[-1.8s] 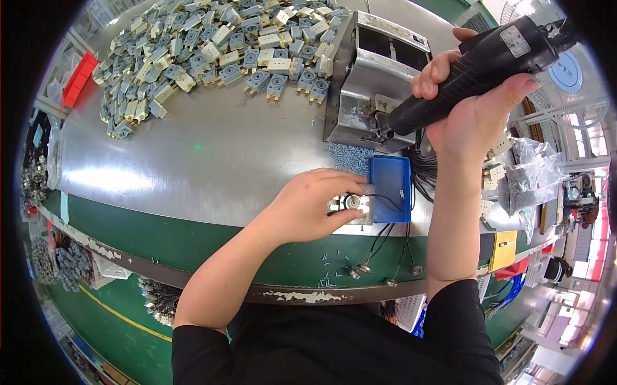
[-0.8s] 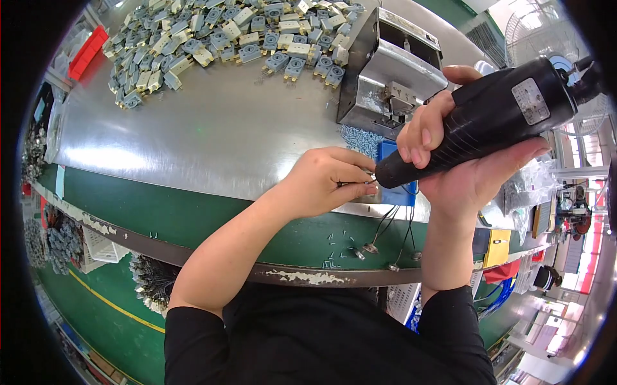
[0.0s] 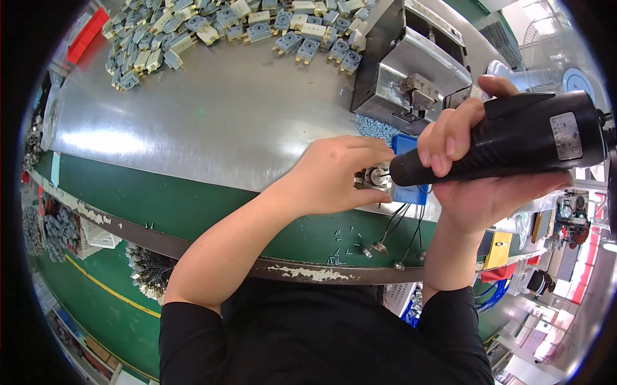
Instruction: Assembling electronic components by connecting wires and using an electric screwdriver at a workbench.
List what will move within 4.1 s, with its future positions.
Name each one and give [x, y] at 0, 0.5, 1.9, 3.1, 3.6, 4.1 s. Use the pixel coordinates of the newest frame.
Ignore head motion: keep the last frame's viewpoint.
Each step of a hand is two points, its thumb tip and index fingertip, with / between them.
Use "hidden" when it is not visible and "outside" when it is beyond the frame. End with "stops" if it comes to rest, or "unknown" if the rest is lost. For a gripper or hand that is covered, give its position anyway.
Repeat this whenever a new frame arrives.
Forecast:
black electric screwdriver: [501, 138] [502, 160] [493, 152] [473, 160] [476, 159] [477, 102]
thermostat assembly with metal cap and black lead: [374, 178] [365, 167] [366, 176] [363, 175] [362, 176] [386, 182]
left hand: [387, 191]/[390, 162] [381, 184]/[382, 166] [382, 197]/[378, 174] [382, 191]/[380, 173] [380, 191]/[380, 170] [379, 188]/[382, 166]
right hand: [576, 194]/[468, 59] [571, 222]/[509, 74] [565, 208]/[482, 68] [551, 229]/[447, 96] [539, 239]/[458, 105] [523, 119]/[476, 55]

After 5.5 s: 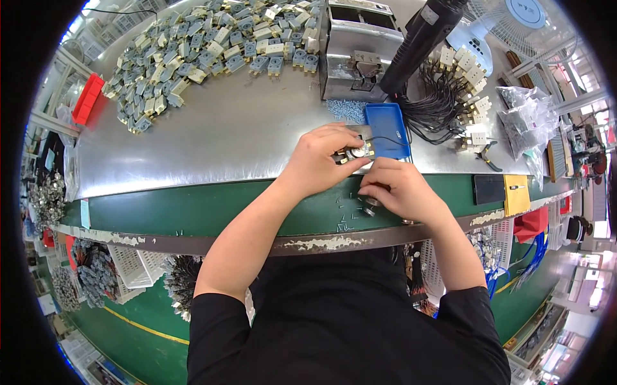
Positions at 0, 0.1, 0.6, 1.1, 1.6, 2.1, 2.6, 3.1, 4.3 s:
thermostat assembly with metal cap and black lead: [356, 151] [356, 151] [353, 146] [486, 95] [471, 131] stops
round metal cap with black lead: [431, 206] [431, 206] [431, 206] [431, 206] [412, 188] [391, 168] [367, 148] [334, 153] [354, 175]
left hand: [362, 161]/[358, 143] [363, 161]/[359, 143] [366, 157]/[356, 131] [358, 178]/[350, 153] [353, 175]/[349, 162] [237, 96]/[267, 86] [348, 129]/[358, 129] [333, 120]/[339, 131] [362, 163]/[374, 157]
right hand: [367, 188]/[370, 182] [364, 202]/[365, 194] [371, 162]/[365, 134] [472, 92]/[494, 88] [407, 162]/[413, 152] [479, 126]/[459, 117] [359, 132]/[364, 125] [367, 139]/[360, 129] [378, 154]/[380, 143]

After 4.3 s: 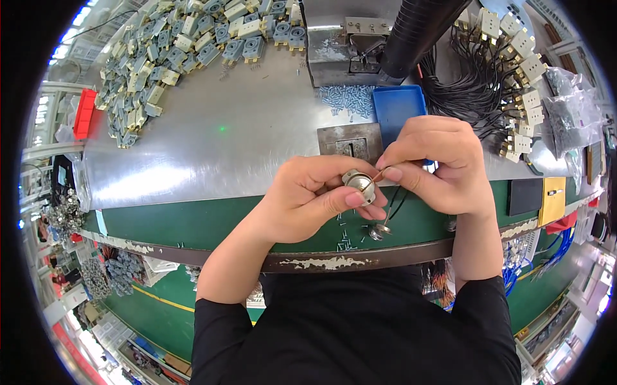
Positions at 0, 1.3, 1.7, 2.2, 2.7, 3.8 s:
round metal cap with black lead: [359, 187] [346, 166] [337, 145] [353, 168] [349, 154] [456, 120]
left hand: [357, 193]/[377, 179] [328, 156]/[354, 156] [345, 150]/[344, 134] [357, 173]/[366, 179] [352, 155]/[359, 157] [257, 55]/[247, 49]
right hand: [383, 178]/[386, 165] [385, 166]/[352, 150] [376, 157]/[346, 133] [382, 163]/[353, 156] [376, 157]/[357, 139] [413, 120]/[405, 110]

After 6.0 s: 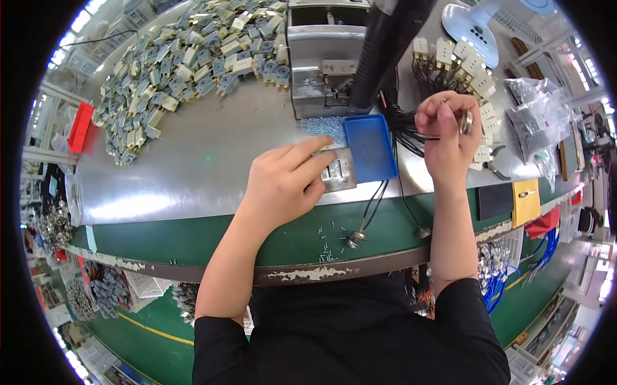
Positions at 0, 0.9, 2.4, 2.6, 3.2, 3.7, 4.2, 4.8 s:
round metal cap with black lead: [466, 122] [429, 135] [411, 174] [403, 175] [381, 139] [332, 164] [334, 171] [340, 167]
small coil spring: hidden hidden [276, 137] [290, 146] [322, 173] hidden hidden hidden
left hand: [318, 168]/[328, 156] [335, 179]/[336, 161] [273, 141]/[274, 124] [285, 147]/[293, 136] [333, 182]/[334, 167] [335, 183]/[328, 154] [337, 182]/[335, 158] [349, 183]/[349, 163]
right hand: [440, 104]/[444, 109] [397, 120]/[403, 120] [401, 171]/[398, 165] [406, 174]/[400, 169] [388, 148]/[377, 139] [368, 164]/[354, 155] [367, 170]/[353, 161] [377, 165]/[366, 160]

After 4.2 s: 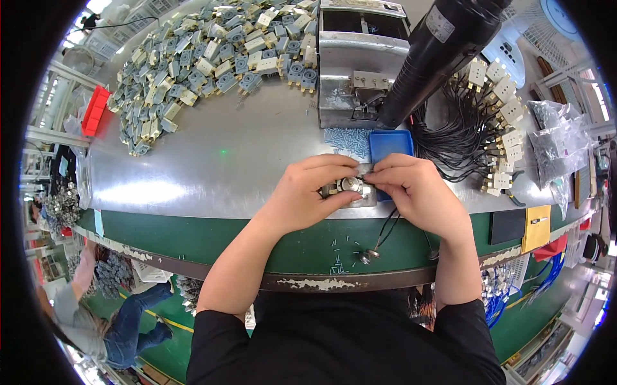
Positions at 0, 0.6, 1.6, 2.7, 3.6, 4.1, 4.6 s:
black electric screwdriver: [434, 54] [434, 54] [434, 54] [434, 54] [436, 34] [437, 23] [453, 87]
left hand: [354, 197]/[354, 172] [366, 199]/[367, 178] [360, 195]/[360, 174] stops
right hand: [385, 188]/[372, 177] [395, 184]/[385, 177] [383, 167]/[379, 159] [391, 166]/[397, 141] unknown

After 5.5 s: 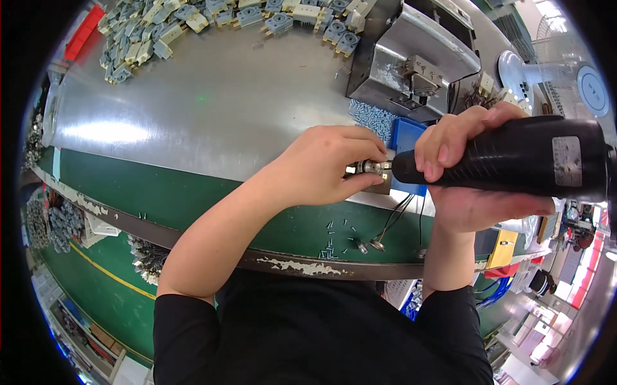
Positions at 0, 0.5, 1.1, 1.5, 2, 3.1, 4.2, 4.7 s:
black electric screwdriver: [506, 156] [497, 162] [532, 81] [528, 72] [521, 59] [486, 113] [469, 160] [461, 153]
right hand: [554, 238]/[483, 101] [544, 248]/[484, 103] [592, 125]/[533, 39] unknown

